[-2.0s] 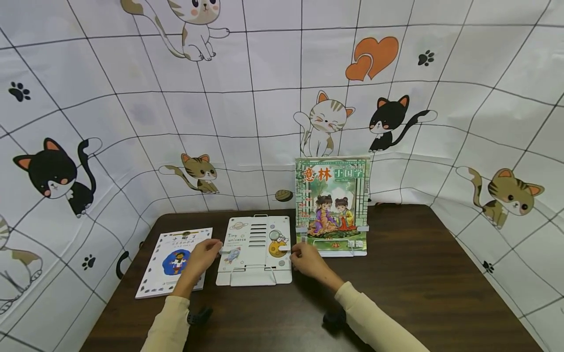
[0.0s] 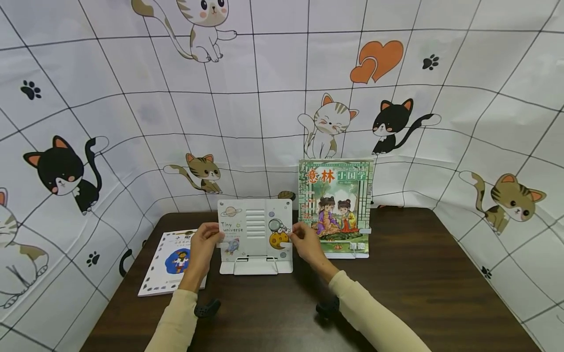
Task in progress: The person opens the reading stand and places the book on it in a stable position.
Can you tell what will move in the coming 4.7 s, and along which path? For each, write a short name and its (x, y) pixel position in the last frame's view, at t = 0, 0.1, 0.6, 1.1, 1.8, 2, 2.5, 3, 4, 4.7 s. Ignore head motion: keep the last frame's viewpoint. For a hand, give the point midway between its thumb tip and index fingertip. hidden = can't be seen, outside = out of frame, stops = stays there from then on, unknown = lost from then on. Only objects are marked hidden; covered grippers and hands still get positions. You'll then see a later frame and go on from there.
white folding reading stand with space cartoons: (256, 234) (255, 233) (253, 234) (247, 237) (238, 239) (238, 239) (238, 239) (237, 239) (235, 232) (245, 227)
left hand: (219, 228) (219, 227) (219, 226) (218, 214) (228, 203) (228, 202) (231, 225) (234, 228) (228, 226) (217, 220)
right hand: (287, 233) (286, 233) (284, 233) (270, 246) (235, 260) (236, 260) (236, 254) (249, 253) (280, 239) (262, 249)

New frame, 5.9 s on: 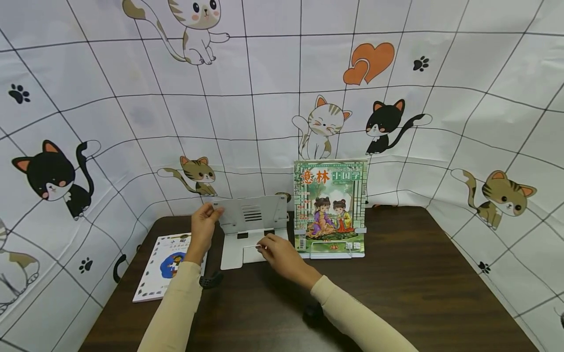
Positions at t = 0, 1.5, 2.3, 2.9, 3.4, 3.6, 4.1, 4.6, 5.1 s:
white folding reading stand with space cartoons: (253, 223) (252, 228) (254, 230) (249, 235) (251, 236) (254, 234) (254, 240) stops
left hand: (218, 210) (219, 219) (216, 222) (217, 240) (248, 254) (259, 253) (242, 221) (244, 205) (247, 202)
right hand: (254, 248) (263, 243) (276, 209) (272, 198) (259, 197) (259, 197) (267, 223) (259, 262) (257, 259)

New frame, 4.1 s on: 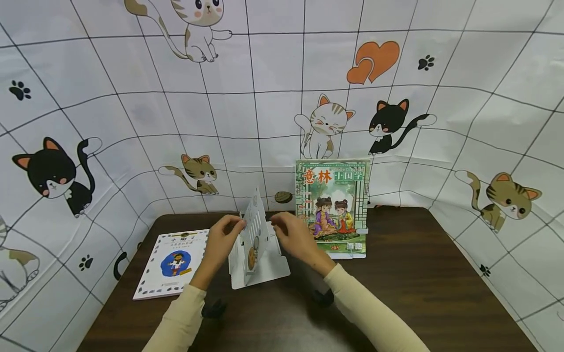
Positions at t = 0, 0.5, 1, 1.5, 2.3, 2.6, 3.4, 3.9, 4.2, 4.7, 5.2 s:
white folding reading stand with space cartoons: (255, 240) (254, 239) (254, 239) (250, 239) (254, 223) stops
white children's book with blue circle on cover: (175, 263) (175, 263) (175, 263) (175, 263) (175, 263) (175, 263) (175, 263) (175, 263) (178, 263) (184, 263) (186, 265)
left hand: (243, 221) (245, 205) (248, 201) (235, 202) (221, 212) (221, 212) (201, 223) (165, 255) (154, 261) (152, 262) (155, 258)
right hand: (268, 223) (260, 262) (258, 259) (265, 250) (283, 217) (282, 214) (271, 224) (232, 263) (217, 266) (209, 272) (213, 272)

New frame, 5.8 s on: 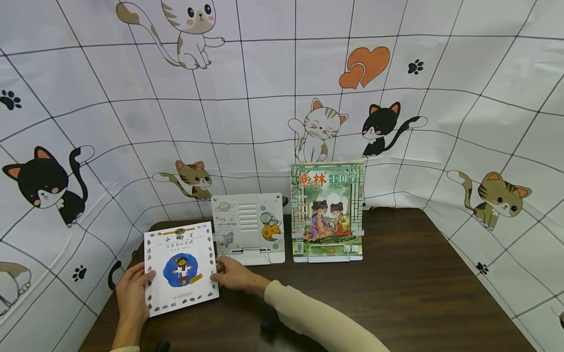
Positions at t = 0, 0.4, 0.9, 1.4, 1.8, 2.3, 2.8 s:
white children's book with blue circle on cover: (181, 268) (188, 256) (215, 238) (238, 218) (243, 211) stops
left hand: (150, 262) (158, 251) (186, 232) (209, 215) (216, 207) stops
right hand: (208, 269) (218, 258) (245, 238) (265, 215) (271, 208) (273, 201) (270, 205)

